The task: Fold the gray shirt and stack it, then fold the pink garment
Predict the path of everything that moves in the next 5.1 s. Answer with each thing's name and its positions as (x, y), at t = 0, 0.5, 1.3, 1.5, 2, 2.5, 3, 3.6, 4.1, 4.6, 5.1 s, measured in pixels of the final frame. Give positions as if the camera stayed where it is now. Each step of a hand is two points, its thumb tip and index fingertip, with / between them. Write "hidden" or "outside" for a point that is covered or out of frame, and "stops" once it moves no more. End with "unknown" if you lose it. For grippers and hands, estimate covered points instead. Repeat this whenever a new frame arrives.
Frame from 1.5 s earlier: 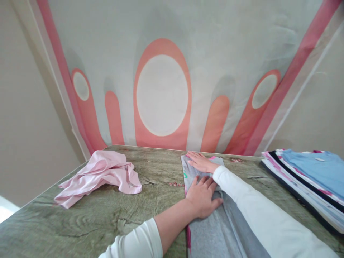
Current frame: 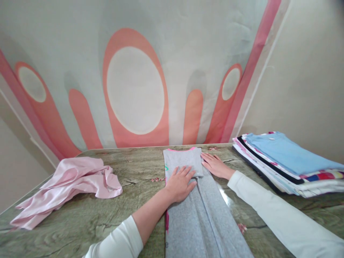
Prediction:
gray T-shirt with pink print: (195, 199) (195, 199) (195, 199) (195, 199) (195, 199) (190, 193) (189, 198) (190, 211) stops
right hand: (202, 163)/(200, 155) (213, 194)/(206, 175) (203, 188)/(198, 172) (204, 172)/(203, 162) (201, 154)/(201, 149) (203, 153)/(202, 147) (206, 175)/(201, 176) (198, 187)/(191, 171) (205, 192)/(200, 175) (210, 202)/(203, 181) (219, 194)/(209, 184)

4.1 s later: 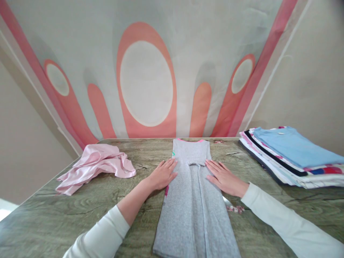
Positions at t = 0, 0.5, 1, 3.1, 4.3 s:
gray T-shirt with pink print: (193, 189) (193, 189) (193, 189) (193, 161) (192, 162)
left hand: (177, 173)/(178, 162) (173, 210)/(176, 189) (166, 214)/(178, 205) unknown
right hand: (208, 178)/(204, 164) (212, 186)/(207, 169) (221, 180)/(212, 172) (204, 148)/(203, 146) (207, 151)/(207, 146)

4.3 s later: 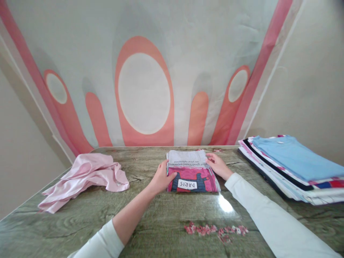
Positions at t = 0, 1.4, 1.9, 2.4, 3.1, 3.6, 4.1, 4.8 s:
gray T-shirt with pink print: (191, 173) (191, 172) (190, 166) (190, 159) (192, 196) (193, 191) (193, 190) (193, 189)
left hand: (175, 173)/(170, 161) (176, 174)/(175, 170) (179, 153)/(172, 144) (182, 138)/(183, 138) (174, 234)/(186, 225) (170, 158)/(173, 154) (172, 157)/(174, 153) (192, 153)/(182, 142)
right hand: (206, 160)/(206, 156) (212, 171)/(212, 165) (199, 152)/(204, 146) (202, 141)/(201, 138) unknown

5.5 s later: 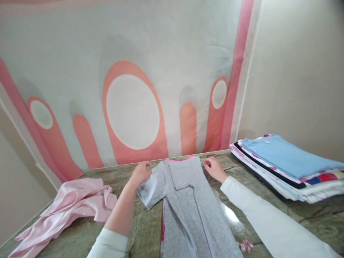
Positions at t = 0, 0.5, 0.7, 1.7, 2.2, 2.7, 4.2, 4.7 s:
gray T-shirt with pink print: (188, 204) (189, 201) (188, 201) (186, 202) (187, 202) (186, 201) (185, 208) (183, 213)
left hand: (151, 173)/(152, 168) (174, 166)/(172, 165) (175, 166)/(174, 166) (170, 166)/(172, 162) (170, 168)/(173, 163) (176, 168)/(167, 160) (185, 174)/(186, 171) (206, 196)/(205, 181)
right hand: (206, 166)/(203, 163) (206, 164)/(202, 158) (205, 160)/(200, 153) (196, 157)/(194, 153) (193, 157)/(194, 153) (196, 157)/(196, 156) (198, 167)/(194, 162) (200, 169)/(197, 165)

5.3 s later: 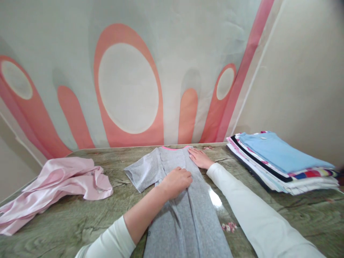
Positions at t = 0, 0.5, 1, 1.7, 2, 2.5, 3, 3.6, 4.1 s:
gray T-shirt with pink print: (181, 198) (181, 198) (181, 198) (181, 198) (181, 198) (181, 198) (181, 198) (181, 198) (171, 196)
left hand: (187, 183)/(187, 186) (187, 184)/(190, 185) (220, 226)/(215, 197) (221, 231)/(206, 195) (191, 185)/(189, 172) (190, 186)/(189, 173) (185, 179)/(189, 173) (190, 184)/(190, 176) (152, 165)/(148, 159)
right hand: (190, 156)/(188, 150) (191, 154)/(189, 149) (190, 156)/(190, 150) (185, 152)/(190, 147) (188, 169)/(189, 159) (197, 198)/(194, 177) (194, 220)/(188, 191) (187, 167)/(187, 158) (180, 161)/(180, 152)

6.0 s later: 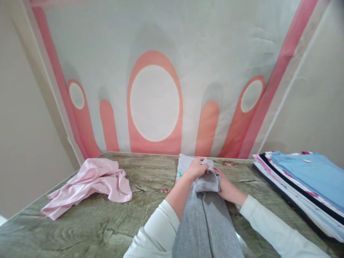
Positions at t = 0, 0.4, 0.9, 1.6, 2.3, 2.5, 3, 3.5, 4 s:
gray T-shirt with pink print: (202, 205) (202, 207) (200, 209) (199, 206) (197, 209) stops
left hand: (209, 165)/(206, 160) (198, 162)/(201, 162) (176, 161)/(180, 157) (181, 157)/(182, 157) (186, 169)/(186, 163) (188, 171)/(184, 162) (189, 169)/(182, 158) (214, 194)/(212, 179) (218, 204)/(219, 187)
right hand: (209, 182)/(204, 175) (213, 172)/(213, 167) (215, 172)/(214, 166) (216, 170)/(213, 164) unknown

